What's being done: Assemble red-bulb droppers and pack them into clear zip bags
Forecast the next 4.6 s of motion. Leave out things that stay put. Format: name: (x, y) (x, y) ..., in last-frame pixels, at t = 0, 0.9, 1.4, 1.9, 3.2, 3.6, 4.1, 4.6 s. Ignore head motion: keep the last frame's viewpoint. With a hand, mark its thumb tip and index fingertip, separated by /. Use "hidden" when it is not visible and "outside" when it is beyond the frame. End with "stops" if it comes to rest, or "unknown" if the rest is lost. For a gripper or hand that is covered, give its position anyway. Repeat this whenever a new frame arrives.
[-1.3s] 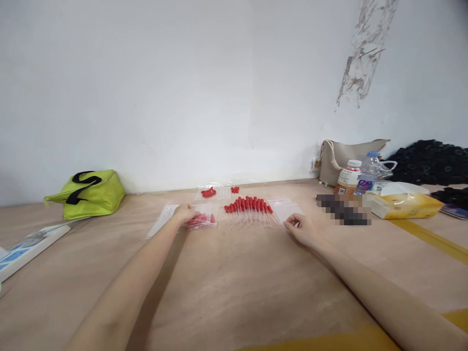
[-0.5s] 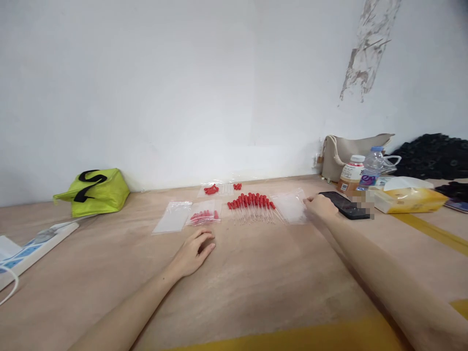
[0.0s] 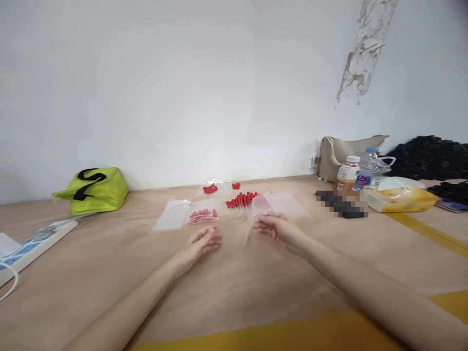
clear zip bag: (262, 214) (235, 251) (241, 254) (240, 254) (244, 250) (249, 252) stops
red-bulb droppers: (273, 208) (275, 207) (282, 200) (278, 225) (255, 248) (261, 246) (254, 250) (251, 252)
left hand: (213, 228)/(218, 227) (226, 269)/(237, 255) (221, 267)/(231, 251) (223, 270)/(234, 250) (230, 268)/(238, 244) (231, 267)/(236, 246) (229, 268)/(237, 252) (231, 268)/(238, 253)
right hand: (259, 217)/(263, 217) (273, 207)/(274, 204) (278, 198)/(279, 203) (277, 221)/(283, 217) (264, 245)/(266, 237) (264, 252)/(269, 238) (264, 246)/(268, 238) (261, 246)/(264, 241)

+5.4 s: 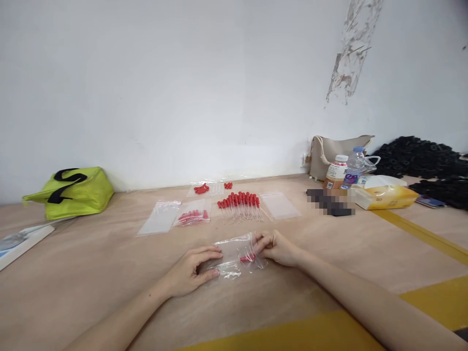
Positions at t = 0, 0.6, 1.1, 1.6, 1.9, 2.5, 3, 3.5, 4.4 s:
red-bulb droppers: (261, 206) (264, 206) (262, 201) (282, 211) (283, 210) (270, 224) (256, 240) (248, 250) (242, 259)
left hand: (218, 272)/(225, 258) (214, 275)/(223, 267) (213, 280)/(223, 265) (213, 274)/(224, 262) (213, 274)/(224, 262) (214, 275)/(224, 259) (211, 274)/(220, 250) (213, 274)/(222, 251) (211, 268)/(224, 256)
right hand: (255, 256)/(253, 258) (266, 209)/(265, 206) (260, 201)/(261, 199) (282, 211)/(283, 201) (284, 209)/(285, 201) (270, 221)/(274, 211) (262, 233)/(262, 228) (256, 249)/(253, 246) (295, 217)/(295, 217)

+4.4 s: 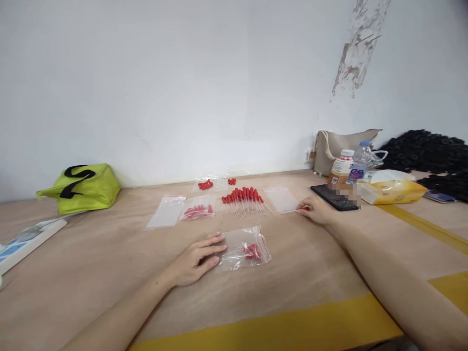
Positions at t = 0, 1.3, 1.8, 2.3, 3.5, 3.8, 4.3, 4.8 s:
red-bulb dropper: (299, 209) (247, 242) hidden hidden hidden hidden hidden hidden
red-bulb droppers: hidden (263, 203) (263, 203) (264, 204) (267, 223) (254, 235) (247, 238) (243, 240)
right hand: (299, 211)/(298, 211) (255, 239)/(255, 237) (269, 215)/(269, 215) (263, 207)/(265, 205) (267, 219)/(272, 215) (259, 234)/(260, 232) (259, 232)/(257, 235) (256, 236)/(254, 236)

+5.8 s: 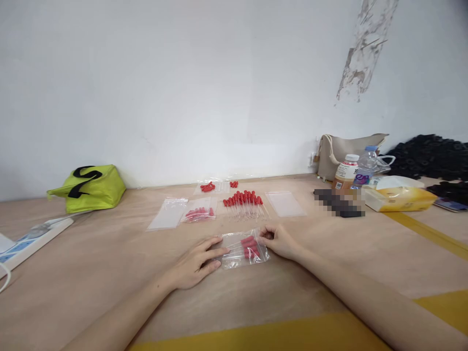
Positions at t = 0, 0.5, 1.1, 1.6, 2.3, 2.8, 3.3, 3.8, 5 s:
clear zip bag: (244, 249) (242, 247) (239, 245) (241, 244) (240, 246) (238, 245) (240, 246) (228, 245) (204, 204)
red-bulb droppers: (262, 205) (262, 205) (265, 202) (277, 218) (267, 227) (242, 241) hidden hidden hidden
left hand: (218, 262)/(230, 250) (218, 262)/(230, 252) (217, 262)/(229, 246) (218, 263)/(232, 251) (218, 261)/(231, 253) (217, 261)/(231, 254) (215, 256)/(227, 245) (216, 239)/(218, 230) (207, 206)/(206, 199)
right hand: (258, 239)/(257, 241) (273, 212)/(271, 209) (263, 202)/(264, 201) (274, 217)/(282, 207) (266, 224)/(272, 219) (253, 239)/(252, 237) (249, 236)/(255, 238) (240, 245)/(236, 241) (292, 205)/(297, 205)

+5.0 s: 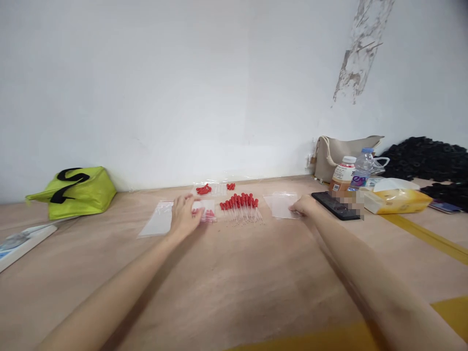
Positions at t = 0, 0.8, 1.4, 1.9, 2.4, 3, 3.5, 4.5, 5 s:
clear zip bag: (284, 205) (221, 262) (215, 266) (220, 264) (225, 263) (225, 263) (230, 263) stops
red-bulb droppers: hidden (257, 208) (257, 208) (258, 209) (262, 213) (273, 220) (273, 232) (248, 252) (243, 255)
left hand: (203, 210)/(202, 203) (211, 242)/(211, 229) (221, 283)/(234, 263) (213, 285)/(226, 267) (217, 282)/(227, 265) (218, 280)/(228, 266) (220, 279)/(231, 263) (221, 278)/(231, 253) (221, 277)/(229, 251)
right hand: (291, 208)/(296, 208) (234, 250)/(238, 249) (282, 215)/(280, 220) (255, 201)/(258, 206) (256, 204)/(258, 206) (268, 211)/(271, 212) (278, 215)/(281, 217) (255, 254)/(255, 248) (255, 254)/(254, 249)

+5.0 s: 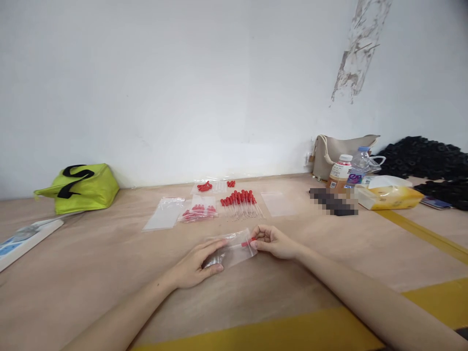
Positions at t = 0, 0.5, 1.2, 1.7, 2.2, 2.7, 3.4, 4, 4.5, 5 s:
red-bulb droppers: hidden hidden (256, 203) (256, 200) (256, 192) (274, 222) (265, 225) (245, 247) (242, 244) (242, 243)
left hand: (222, 267)/(230, 243) (220, 264)/(230, 252) (219, 261)/(227, 255) (218, 262)/(229, 255) (219, 266)/(228, 254) (219, 265)/(229, 254) (220, 266)/(229, 253) (219, 265)/(230, 251) (219, 264)/(232, 254) (219, 264)/(232, 255)
right hand: (254, 245)/(254, 241) (253, 254)/(253, 249) (257, 245)/(254, 248) (252, 193)/(253, 194) (254, 183)/(254, 187) (281, 206)/(280, 208) (273, 211)/(275, 214) (253, 240)/(256, 243) (259, 207)/(260, 203) unknown

